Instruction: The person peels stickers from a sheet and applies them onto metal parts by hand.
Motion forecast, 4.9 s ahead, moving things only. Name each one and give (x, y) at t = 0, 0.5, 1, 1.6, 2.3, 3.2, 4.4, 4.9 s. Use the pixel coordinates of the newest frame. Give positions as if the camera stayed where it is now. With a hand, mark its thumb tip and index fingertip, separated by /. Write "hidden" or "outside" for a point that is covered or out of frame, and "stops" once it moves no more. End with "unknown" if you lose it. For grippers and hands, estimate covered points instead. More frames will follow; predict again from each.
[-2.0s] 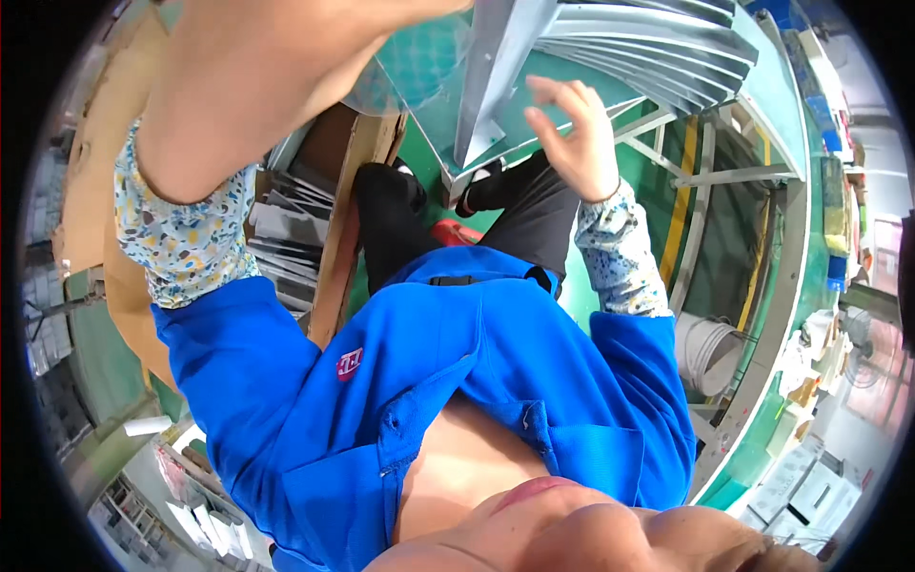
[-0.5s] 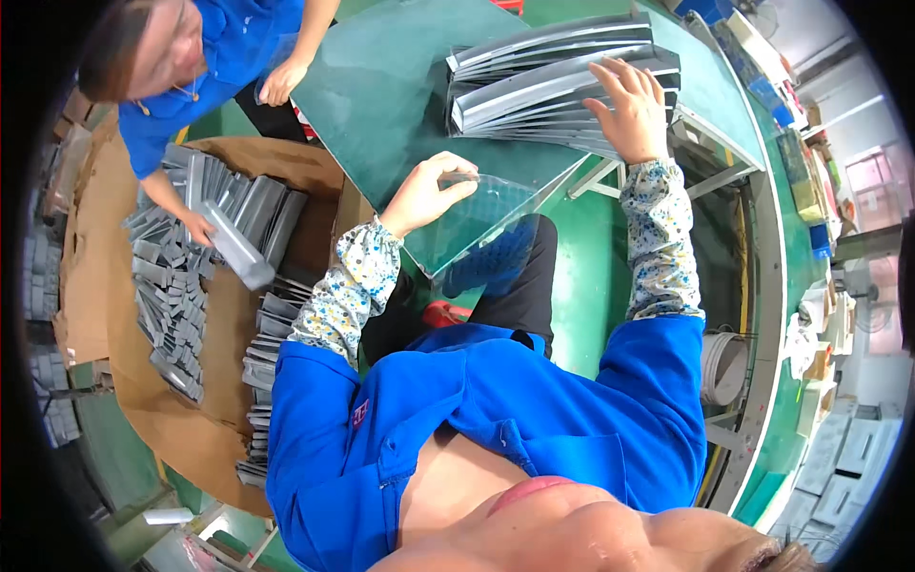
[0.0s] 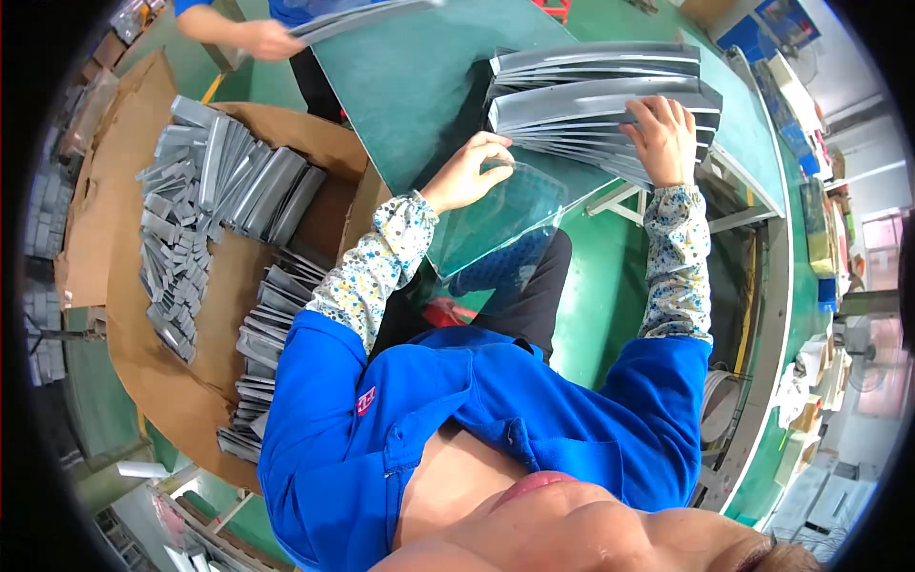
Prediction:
clear sheet of teal round stickers: (497, 236) (501, 235) (471, 277) (425, 302) (394, 336) (395, 269) (399, 254) (404, 254)
left hand: (510, 174)/(508, 168) (509, 190)/(510, 183) (441, 259)/(443, 242) (381, 311)/(377, 298) (369, 358)/(363, 350) (228, 414)/(154, 450) (383, 339)/(382, 375) (316, 348)/(317, 361)
right hand: (626, 127)/(629, 104) (626, 126)/(629, 97) (608, 124)/(618, 90) (436, 249)/(413, 238) (403, 298)/(365, 275) (413, 235)/(404, 231) (419, 220)/(410, 213) (423, 214)/(415, 207)

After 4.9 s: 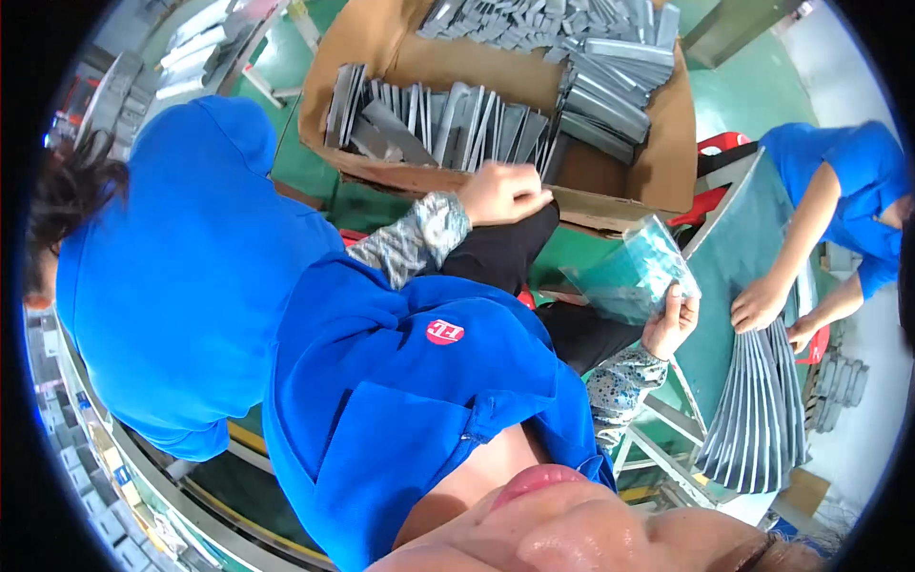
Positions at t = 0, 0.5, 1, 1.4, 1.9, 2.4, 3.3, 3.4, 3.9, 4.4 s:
clear sheet of teal round stickers: (633, 275) (659, 307) (666, 327) (687, 354) (669, 328) (671, 317) (670, 354) (675, 329) (670, 356) (644, 310)
small stack of gray metal parts: (393, 133) (393, 133) (393, 133) (393, 133) (393, 133) (389, 135) (420, 138) (402, 151) (409, 143) (412, 143)
left hand: (542, 187)/(526, 187) (498, 124)/(495, 106) (402, 149)/(382, 146) (393, 158)/(376, 155) (387, 140)/(379, 144) (431, 151)/(413, 146) (417, 148)/(392, 164) (413, 151)/(387, 162) (413, 154)/(393, 154) (411, 144)/(396, 150)
right hand: (675, 291)/(678, 283) (695, 317)/(701, 311) (702, 338)/(709, 334) (708, 380)/(710, 377) (701, 339)/(703, 337) (697, 333)/(695, 332) (697, 367)/(706, 366) (698, 343)/(704, 343) (694, 377)/(704, 378) (678, 328)/(683, 325)

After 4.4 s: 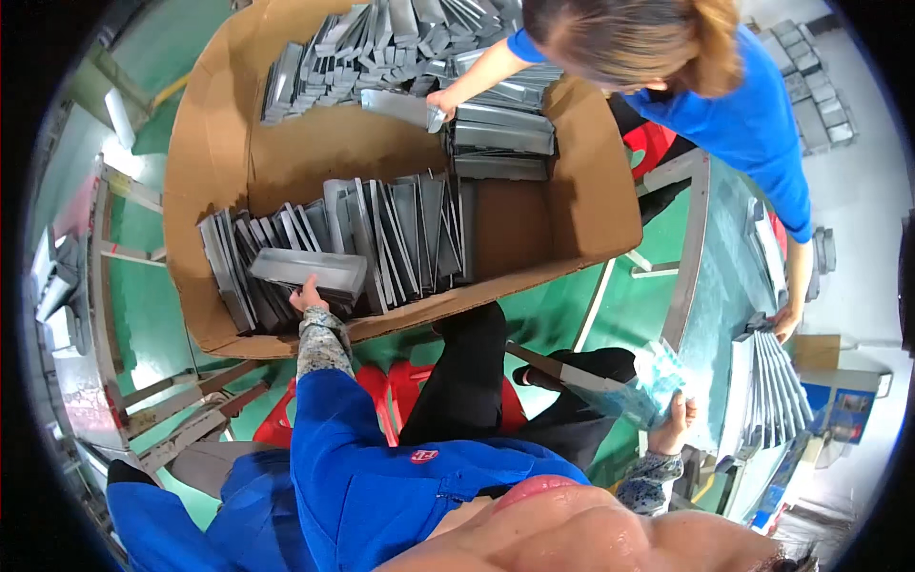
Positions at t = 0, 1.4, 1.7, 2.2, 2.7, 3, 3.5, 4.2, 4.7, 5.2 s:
clear sheet of teal round stickers: (640, 389) (656, 495) (659, 452) (697, 460) (666, 455) (658, 468) (676, 471) (684, 473) (670, 421) (663, 419)
small stack of gray metal parts: (309, 272) (678, 434) (704, 412) (702, 408) (711, 415) (710, 412) (709, 427) (735, 421) stops
left hand: (309, 275)/(296, 285) (674, 446)/(669, 422) (699, 430)/(684, 408) (693, 435)/(673, 407) (695, 442)/(680, 429) (688, 444)/(680, 429) (676, 448)/(671, 435) (677, 448)/(669, 448) (606, 386)/(586, 394) (620, 392)/(620, 381)
right hand: (678, 396)/(681, 388) (685, 495)/(683, 484) (689, 469)/(693, 453) (705, 444)/(711, 432) (715, 437)/(721, 423) (712, 450)/(719, 434) (688, 477)/(696, 457) (699, 499)/(704, 485) (694, 427)/(695, 425) unknown

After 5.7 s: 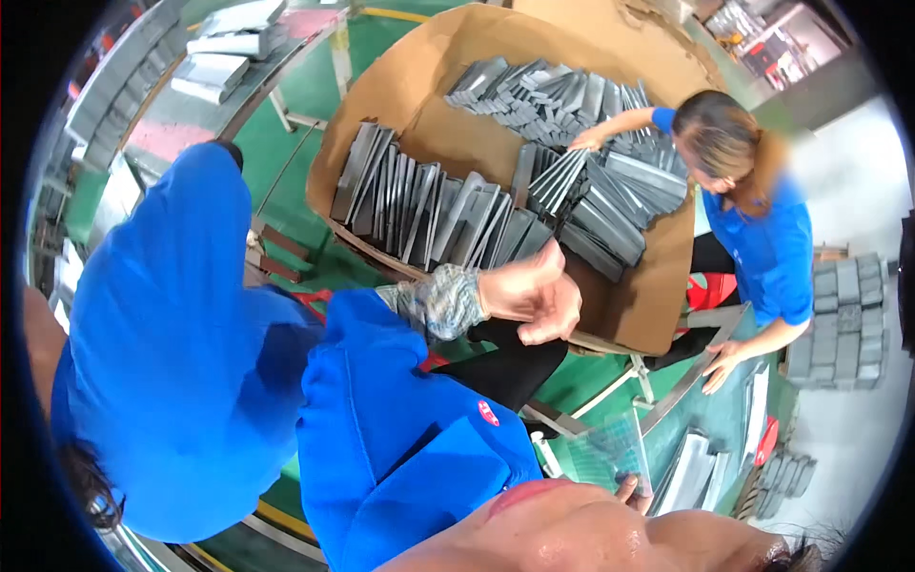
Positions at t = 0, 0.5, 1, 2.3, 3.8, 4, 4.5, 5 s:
clear sheet of teal round stickers: (603, 455) (584, 475) (575, 493) (625, 464) (620, 431) (640, 407) (635, 428) (638, 418)
small stack of gray metal parts: (686, 475) (686, 475) (686, 475) (686, 475) (644, 489) (673, 474) (681, 496) (681, 496)
left hand: (552, 239)/(541, 317) (568, 457)/(610, 438) (584, 475)/(600, 472) (634, 460)/(649, 456) (632, 414)/(638, 411) (646, 391)/(652, 388) (641, 418)/(653, 413) (640, 417)/(651, 413)
right hand: (633, 478)/(635, 477) (585, 504)/(589, 503) (572, 516)/(580, 515) (642, 480)/(644, 481) (661, 481)/(668, 479) (684, 457)/(697, 454) (649, 434)/(659, 433) (658, 436)/(670, 436)

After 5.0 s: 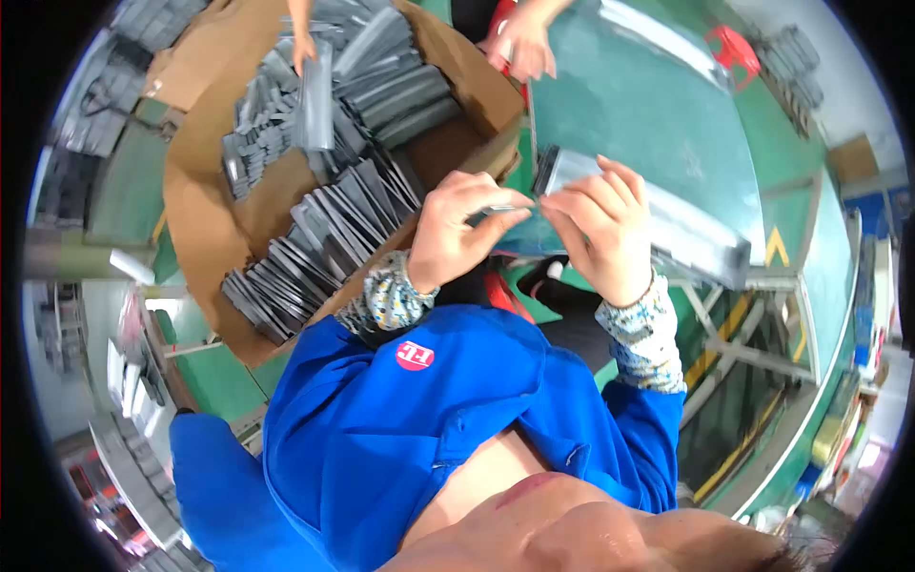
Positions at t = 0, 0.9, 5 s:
clear sheet of teal round stickers: (515, 226) (509, 251) hidden
left hand: (522, 219)/(523, 206) (494, 218)/(500, 218) unknown
right hand: (552, 212)/(556, 203) (675, 199)/(683, 182) (616, 229)/(620, 229)

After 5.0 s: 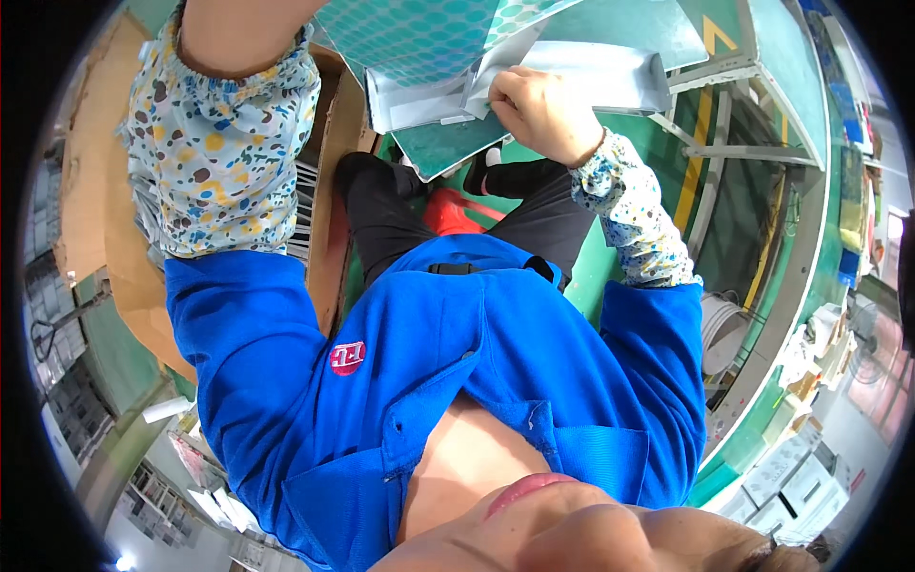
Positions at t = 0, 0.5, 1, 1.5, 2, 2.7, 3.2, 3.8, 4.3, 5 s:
clear sheet of teal round stickers: hidden hidden (394, 35) (364, 26) (353, 67) (353, 75) (357, 78) (358, 79) (367, 79) (385, 79)
long gray metal part: hidden hidden (502, 34) (476, 31) (449, 32) (460, 18) (464, 15) (463, 11) (472, 10) (487, 7)
right hand: (497, 102)/(502, 98) (501, 101)/(502, 96) (519, 128)/(508, 113) (507, 109)/(508, 105) (496, 101)/(499, 97) stops

